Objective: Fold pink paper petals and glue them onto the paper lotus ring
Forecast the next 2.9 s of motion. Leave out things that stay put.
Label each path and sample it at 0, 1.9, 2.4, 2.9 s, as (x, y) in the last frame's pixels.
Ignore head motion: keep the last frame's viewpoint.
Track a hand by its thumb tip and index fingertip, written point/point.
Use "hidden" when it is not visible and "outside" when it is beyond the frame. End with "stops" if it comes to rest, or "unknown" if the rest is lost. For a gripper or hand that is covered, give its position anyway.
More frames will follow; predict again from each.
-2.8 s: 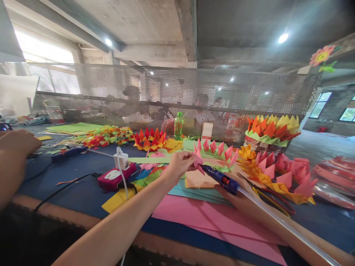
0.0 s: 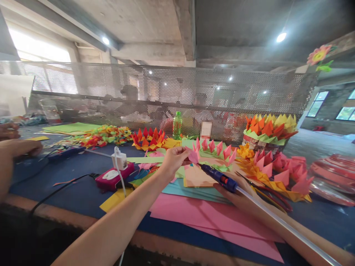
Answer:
blue hot glue gun: (221, 178) hidden outside outside

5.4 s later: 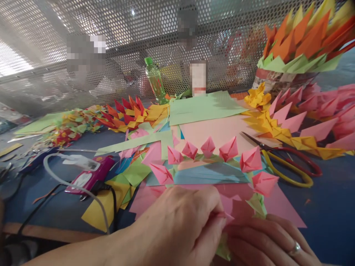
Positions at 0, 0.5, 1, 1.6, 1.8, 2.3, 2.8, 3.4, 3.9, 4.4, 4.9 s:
pink and green paper lotus ring: (214, 181) (213, 183) (213, 189) (220, 204) (222, 207) (223, 216) (226, 212) hidden hidden outside hidden
folded pink paper petal: (225, 209) (225, 214) (221, 221) (223, 229) (223, 225) (230, 238) (217, 218) (207, 175) (197, 186) (196, 192) (206, 198)
left hand: (218, 216)/(214, 232) (216, 216)/(212, 232) (223, 222)/(215, 237) (231, 228)/(218, 238) (232, 233)/(214, 241) (247, 253)/(223, 251) (223, 250)/(223, 202) (197, 263)/(206, 220) (192, 261)/(201, 230) (190, 251)/(197, 230) (200, 265)/(202, 237)

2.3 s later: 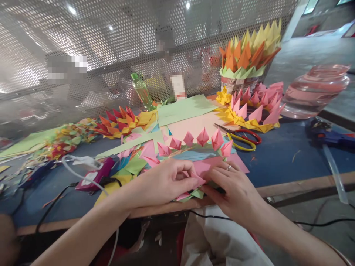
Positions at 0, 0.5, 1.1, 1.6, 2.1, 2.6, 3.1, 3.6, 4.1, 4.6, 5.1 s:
pink and green paper lotus ring: (190, 161) (196, 161) (173, 152) (168, 159) (172, 160) (177, 159) (178, 159) (182, 157) stops
folded pink paper petal: (199, 178) (196, 178) (178, 140) (174, 147) (175, 154) (181, 156) (184, 164) (185, 162) stops
left hand: (205, 180)/(196, 188) (183, 163)/(186, 150) (176, 181)/(184, 170) (174, 181)/(181, 176) (173, 179)/(180, 180) (178, 182)/(183, 181) (174, 180)/(176, 175) (178, 178)/(179, 171) stops
right hand: (206, 182)/(206, 186) (202, 182)/(205, 187) (176, 160)/(194, 157) (173, 170)/(190, 162) (174, 173)/(191, 170) (178, 173)/(188, 173) (177, 179)/(183, 177) (182, 178)/(189, 178) (185, 177)/(187, 173) (187, 175)/(188, 172) (188, 174)/(189, 173)

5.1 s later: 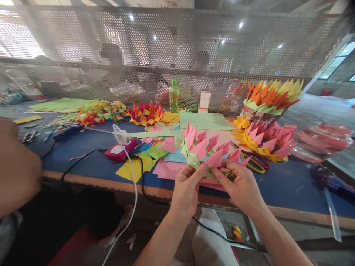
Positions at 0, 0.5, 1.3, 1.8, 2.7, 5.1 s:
pink and green paper lotus ring: (212, 152) (212, 152) (213, 151) (211, 146) (210, 153) (208, 145)
folded pink paper petal: (215, 159) (214, 159) (214, 158) (204, 149) hidden hidden
left hand: (209, 165)/(206, 164) (212, 167)/(207, 166) (209, 167)/(201, 161) (191, 167)/(182, 156) (196, 157)/(186, 143) (190, 134)/(187, 129)
right hand: (212, 168)/(210, 169) (213, 169)/(215, 176) (209, 168)/(215, 175) (205, 159)/(206, 161) (249, 152)/(242, 148) unknown

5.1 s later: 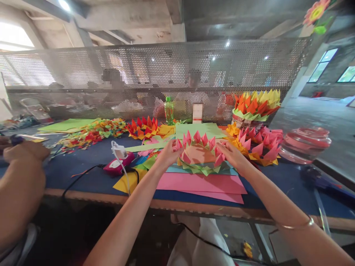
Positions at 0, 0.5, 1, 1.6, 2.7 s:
left hand: (183, 145)/(180, 141) (161, 147)/(159, 145) (164, 162)/(162, 159) (161, 166)/(159, 160) (164, 158)/(160, 155)

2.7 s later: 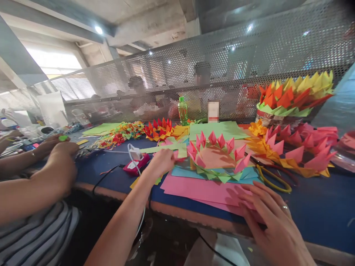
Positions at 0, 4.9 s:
left hand: (177, 160)/(173, 157) (200, 218)/(210, 206)
right hand: (245, 207)/(238, 195) (238, 204)/(234, 192)

